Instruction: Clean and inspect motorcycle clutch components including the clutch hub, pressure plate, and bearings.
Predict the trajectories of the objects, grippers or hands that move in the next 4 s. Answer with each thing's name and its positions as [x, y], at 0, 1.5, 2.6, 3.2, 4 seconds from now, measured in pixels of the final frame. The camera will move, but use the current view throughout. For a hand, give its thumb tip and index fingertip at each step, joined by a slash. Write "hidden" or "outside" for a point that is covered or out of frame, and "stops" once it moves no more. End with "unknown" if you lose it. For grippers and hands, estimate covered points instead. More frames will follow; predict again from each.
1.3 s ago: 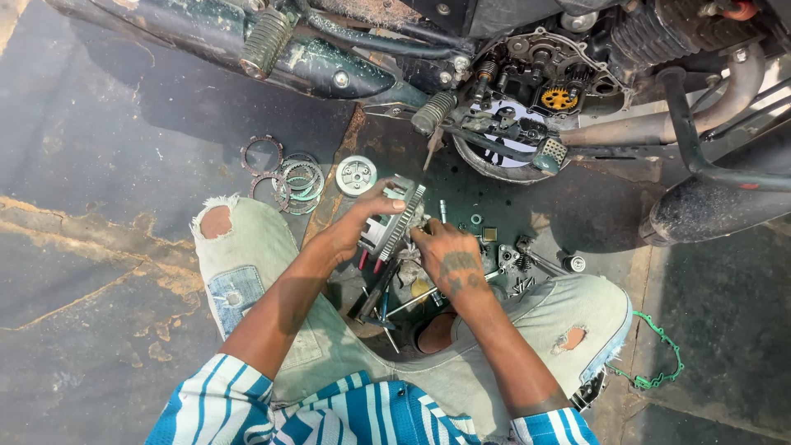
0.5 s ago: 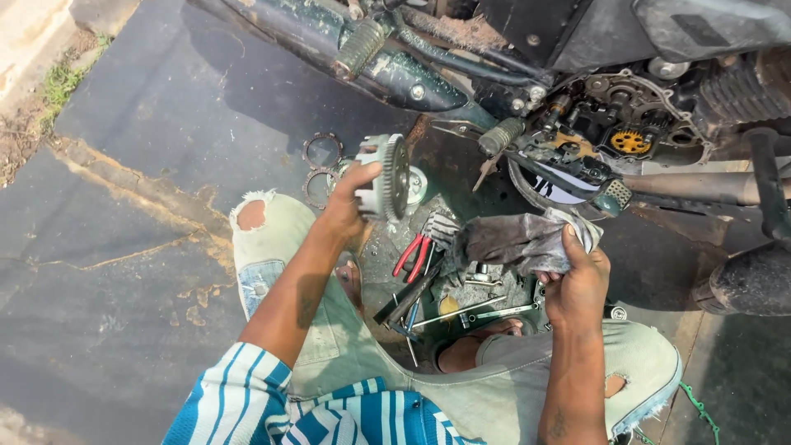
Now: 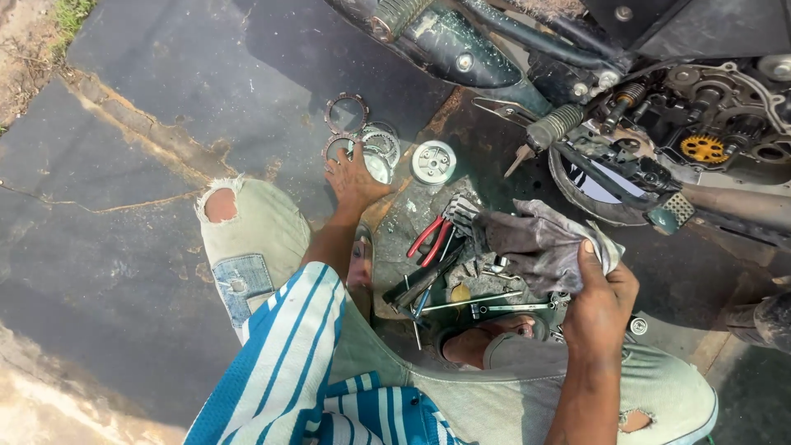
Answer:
silver clutch basket with ring gear: [370, 167] [418, 184] [407, 172] [442, 168] [526, 212]
dirty grey striped rag: [546, 246] [689, 335] [586, 269] [599, 243] [525, 239]
left hand: [395, 192]/[359, 143] [636, 326]/[664, 271] [414, 206]/[403, 151] [428, 199]/[441, 140] [466, 241]/[542, 165]
right hand: [587, 244]/[575, 236] [666, 303]/[658, 281] [659, 276]/[635, 252] [735, 268]/[662, 207] [518, 250]/[518, 231]

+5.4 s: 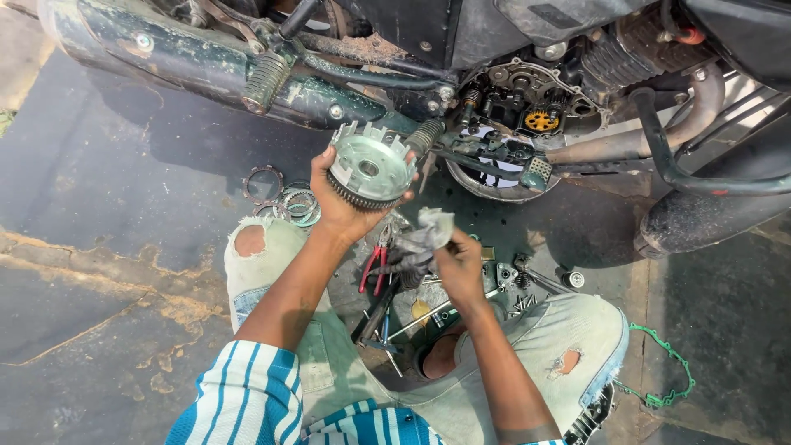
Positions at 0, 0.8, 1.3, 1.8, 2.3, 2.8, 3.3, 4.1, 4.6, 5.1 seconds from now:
silver clutch basket with ring gear: [370, 167] [382, 188] [390, 190] [419, 179] [366, 149] [384, 158] [401, 166] [390, 157] [422, 176] [408, 175]
dirty grey striped rag: [418, 244] [413, 244] [416, 248] [412, 257] [483, 196] [403, 237] [411, 239] [432, 230] [421, 236] [411, 226]
left hand: [324, 145]/[390, 134] [351, 166]/[411, 149] [357, 169]/[415, 148] [432, 227]/[401, 124] [336, 140]/[383, 117] [360, 153]/[398, 134] [382, 170]/[413, 157] [345, 135]/[398, 117] [382, 139]/[423, 140] [382, 142]/[413, 152]
right hand: [421, 246]/[416, 230] [414, 229]/[415, 214] [463, 200]/[429, 195] [447, 209]/[431, 208] [522, 212]/[491, 186] [403, 240]/[397, 232] [412, 239]/[406, 222] [444, 220]/[447, 205] [424, 218]/[434, 203] [418, 238]/[428, 225]

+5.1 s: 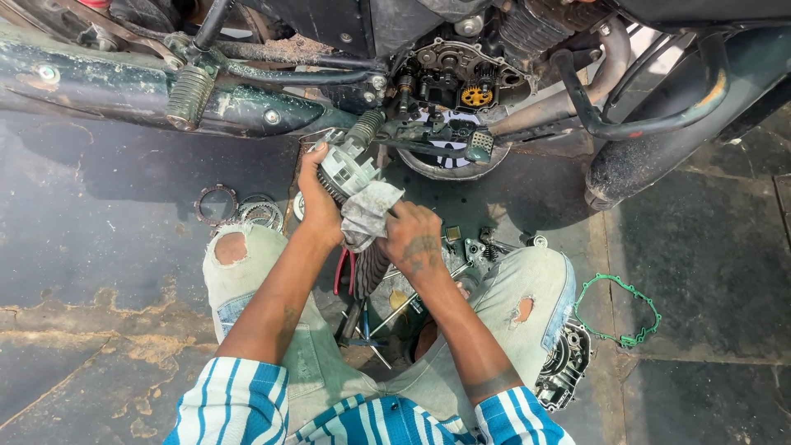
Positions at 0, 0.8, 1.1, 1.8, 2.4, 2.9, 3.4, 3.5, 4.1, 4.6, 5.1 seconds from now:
silver clutch basket with ring gear: [345, 172] [325, 152] [337, 160] [348, 161] [343, 162] [325, 159] [348, 161] [347, 165] [347, 174] [315, 150] [341, 164]
dirty grey striped rag: [367, 222] [397, 217] [367, 230] [387, 231] [372, 235] [380, 227] [378, 225] [375, 227] [368, 243] [376, 235] [351, 246]
left hand: [320, 145]/[355, 150] [268, 136]/[345, 115] [290, 139]/[352, 127] [308, 147]/[355, 135] [296, 150]/[333, 132] [272, 138]/[328, 126] [297, 141]/[350, 127] [303, 142]/[354, 134] [325, 157]/[354, 152] [263, 140]/[331, 122] [296, 157]/[340, 136]
right hand: [377, 233]/[384, 218] [408, 207]/[402, 191] [370, 227]/[372, 213] [407, 200]/[388, 187] [370, 226]/[362, 214] [398, 213]/[390, 206] [385, 222]/[376, 214] [392, 218]/[388, 208] [382, 235]/[371, 228] [403, 213]/[393, 199] [372, 234]/[373, 226]

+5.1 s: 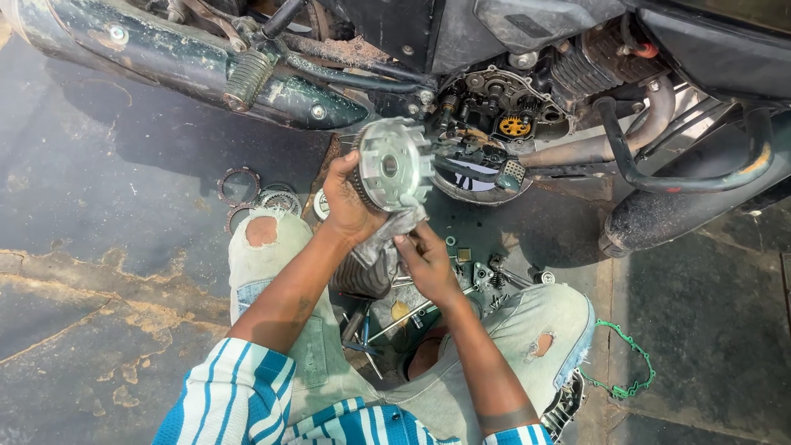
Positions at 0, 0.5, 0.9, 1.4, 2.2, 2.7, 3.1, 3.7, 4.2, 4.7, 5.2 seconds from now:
silver clutch basket with ring gear: [392, 166] [380, 169] [361, 145] [396, 165] [389, 157] [396, 163] [394, 173] [410, 173] [402, 170] [387, 162] [387, 172]
dirty grey striped rag: [381, 247] [382, 242] [407, 240] [393, 244] [408, 246] [399, 249] [402, 259] [416, 246] [432, 236] [409, 234] [425, 204]
left hand: [352, 152]/[394, 139] [344, 142]/[379, 135] [307, 125]/[370, 117] [350, 141]/[397, 134] [353, 137]/[397, 138] [349, 134]/[399, 128] [357, 139]/[401, 141] [361, 138]/[410, 141] [397, 161]/[389, 128] [420, 175]/[370, 142] [408, 176]/[369, 157]
right hand: [403, 238]/[404, 231] [398, 233]/[393, 231] [442, 216]/[435, 209] [418, 216]/[412, 204] [461, 200]/[454, 188] [414, 223]/[407, 211] [423, 235]/[423, 218] [440, 218]/[435, 198] [458, 212]/[450, 201] [422, 220]/[420, 206] [443, 209]/[436, 204]

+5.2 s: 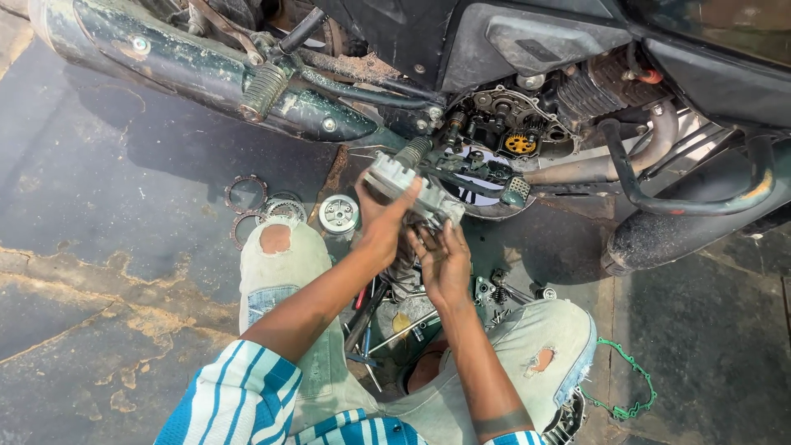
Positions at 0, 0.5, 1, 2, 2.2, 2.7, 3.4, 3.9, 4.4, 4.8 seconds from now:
silver clutch basket with ring gear: [395, 184] [448, 206] [443, 188] [287, 234] [308, 226] [368, 190] [375, 194] stops
dirty grey striped rag: [430, 216] [493, 207] [476, 205] [416, 265] [391, 271] [377, 266] [376, 274] [370, 273] [372, 284] [497, 255]
round silver pressure plate: [337, 213] [337, 213] [337, 213] [337, 213] [337, 213] [337, 213] [341, 214] [329, 233] [231, 220] [231, 220]
left hand: [416, 189]/[376, 168] [465, 251]/[421, 168] [422, 191]/[447, 194] [311, 240]/[252, 244] [334, 233]/[277, 227] [382, 202]/[343, 173] [368, 242]/[348, 204] [341, 259]/[329, 216] [322, 242]/[318, 222] [434, 265]/[441, 260]
right hand: [448, 221]/[442, 217] [495, 217]/[494, 217] [447, 223]/[449, 212] [469, 232]/[463, 230] [421, 260]/[417, 270] [397, 284]/[411, 292] [375, 303]/[386, 302] [371, 318]/[377, 312] [377, 319]/[381, 311] [542, 238]/[537, 239]

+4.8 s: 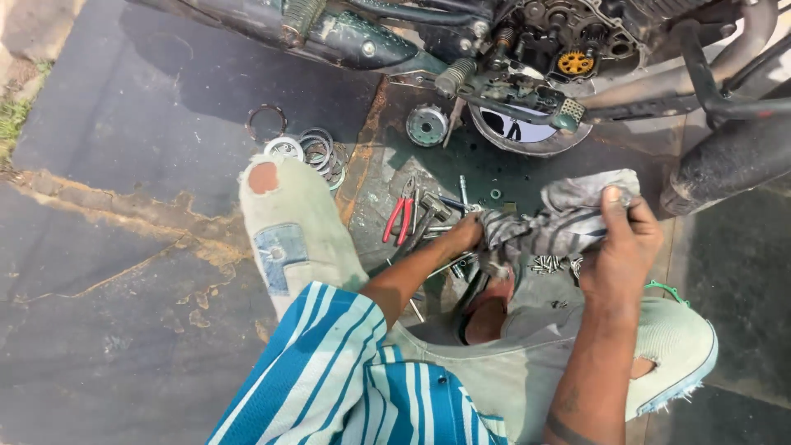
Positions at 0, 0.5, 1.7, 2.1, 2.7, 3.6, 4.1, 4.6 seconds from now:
dirty grey striped rag: [556, 220] [438, 258] [404, 266] [414, 262] [478, 181] [490, 223] [465, 215] [450, 222]
triangular metal bearing plate: [533, 265] [533, 265] [518, 254] [515, 237] [493, 185] [436, 195] [459, 211] [458, 202]
left hand: [486, 232]/[494, 229] [446, 238]/[442, 222] [428, 281]/[432, 288] [441, 282]/[438, 289] [452, 161]/[490, 176] [430, 175]/[452, 192] [457, 184]/[469, 201] [441, 184]/[454, 203]
right hand: [611, 191]/[606, 192] [444, 259]/[433, 260] [503, 268]/[528, 250] [501, 252]/[523, 231] [482, 212]/[516, 165] [513, 201]/[512, 202] [475, 208]/[472, 195] [460, 204]/[460, 193]

